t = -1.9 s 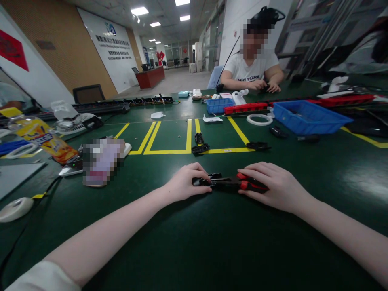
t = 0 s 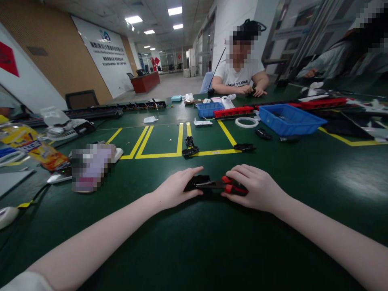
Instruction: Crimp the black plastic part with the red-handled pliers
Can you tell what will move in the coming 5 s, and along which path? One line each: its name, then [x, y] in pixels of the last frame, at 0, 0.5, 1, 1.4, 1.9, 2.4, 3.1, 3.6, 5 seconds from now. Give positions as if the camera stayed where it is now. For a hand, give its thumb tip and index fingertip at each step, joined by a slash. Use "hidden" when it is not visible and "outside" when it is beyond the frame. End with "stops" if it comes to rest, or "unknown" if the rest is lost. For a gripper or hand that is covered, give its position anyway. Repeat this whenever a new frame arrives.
black plastic part: [198, 183] [196, 185] [196, 187] [197, 188] [200, 191] stops
left hand: [200, 192]/[204, 169] [204, 194]/[194, 185] [204, 196]/[191, 187] [204, 198]/[193, 187] [205, 203]/[196, 189] [205, 202]/[196, 189] [207, 206]/[197, 191] stops
right hand: [226, 192]/[225, 178] [225, 193]/[224, 178] [226, 192]/[224, 177] [225, 193]/[224, 179] [227, 195]/[224, 181] [231, 190]/[224, 179] [234, 182]/[223, 176] [234, 183]/[226, 176] [231, 184]/[226, 180]

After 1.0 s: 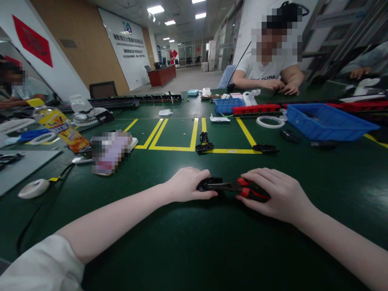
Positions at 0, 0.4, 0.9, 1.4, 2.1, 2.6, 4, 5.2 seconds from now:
black plastic part: [209, 184] [210, 186] [212, 190] stops
left hand: [217, 195]/[204, 184] [217, 197]/[206, 185] [217, 202]/[208, 187] [218, 202]/[208, 187] [220, 206]/[209, 189] stops
right hand: [242, 195]/[241, 178] [241, 195]/[241, 181] [243, 197]/[241, 182] [248, 193]/[241, 181] [252, 185]/[240, 177] [251, 186]/[243, 178] stops

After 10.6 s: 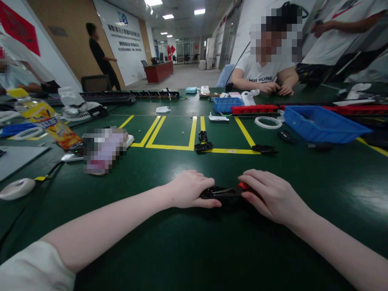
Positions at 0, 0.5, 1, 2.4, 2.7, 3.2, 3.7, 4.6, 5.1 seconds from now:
right hand: [243, 190]/[240, 183] [242, 189]/[243, 186] [234, 198]/[242, 188] [248, 198]/[245, 179] [249, 196]/[248, 179] [249, 200]/[248, 183] [249, 201]/[246, 184] stops

